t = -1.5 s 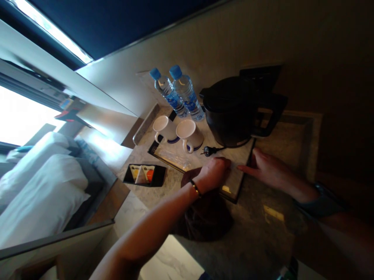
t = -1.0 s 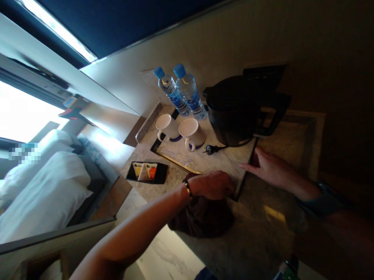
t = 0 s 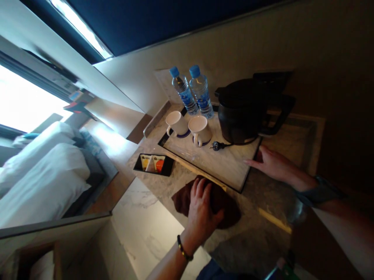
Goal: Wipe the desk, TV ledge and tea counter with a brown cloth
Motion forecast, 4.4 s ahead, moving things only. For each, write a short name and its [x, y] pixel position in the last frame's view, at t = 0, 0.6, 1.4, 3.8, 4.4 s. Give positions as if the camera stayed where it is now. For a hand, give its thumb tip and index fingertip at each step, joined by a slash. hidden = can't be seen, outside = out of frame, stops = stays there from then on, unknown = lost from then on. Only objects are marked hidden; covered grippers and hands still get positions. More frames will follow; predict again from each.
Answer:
brown cloth: [208, 204] [211, 226] [189, 207] [232, 228] [202, 221]
left hand: [220, 209]/[213, 183] [208, 235]/[219, 217] [186, 209]/[192, 193] [233, 248]/[229, 208] [206, 243]/[203, 210]
right hand: [245, 160]/[255, 157] [255, 178]/[258, 178] [253, 212]/[244, 202] [274, 197]/[269, 185] [196, 197]/[191, 189]

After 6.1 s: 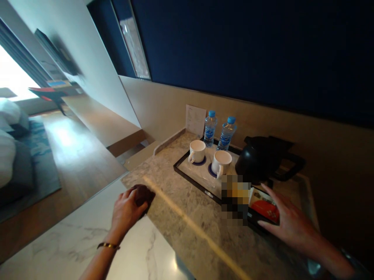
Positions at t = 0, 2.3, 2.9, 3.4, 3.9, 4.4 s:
brown cloth: [142, 195] [215, 217] [166, 178] [170, 189] [268, 268] [187, 225]
small black tray of tea sachets: [250, 202] [289, 215] [246, 202] [246, 201] [243, 198] [243, 198]
left hand: [146, 202]/[142, 192] [217, 234]/[220, 218] [169, 187]/[167, 176] [171, 201]/[171, 186] outside/[272, 258] [192, 233]/[185, 217]
right hand: [263, 217]/[266, 186] [296, 230]/[303, 194] [253, 214]/[257, 187] [259, 218]/[263, 194] [291, 253]/[297, 232] outside

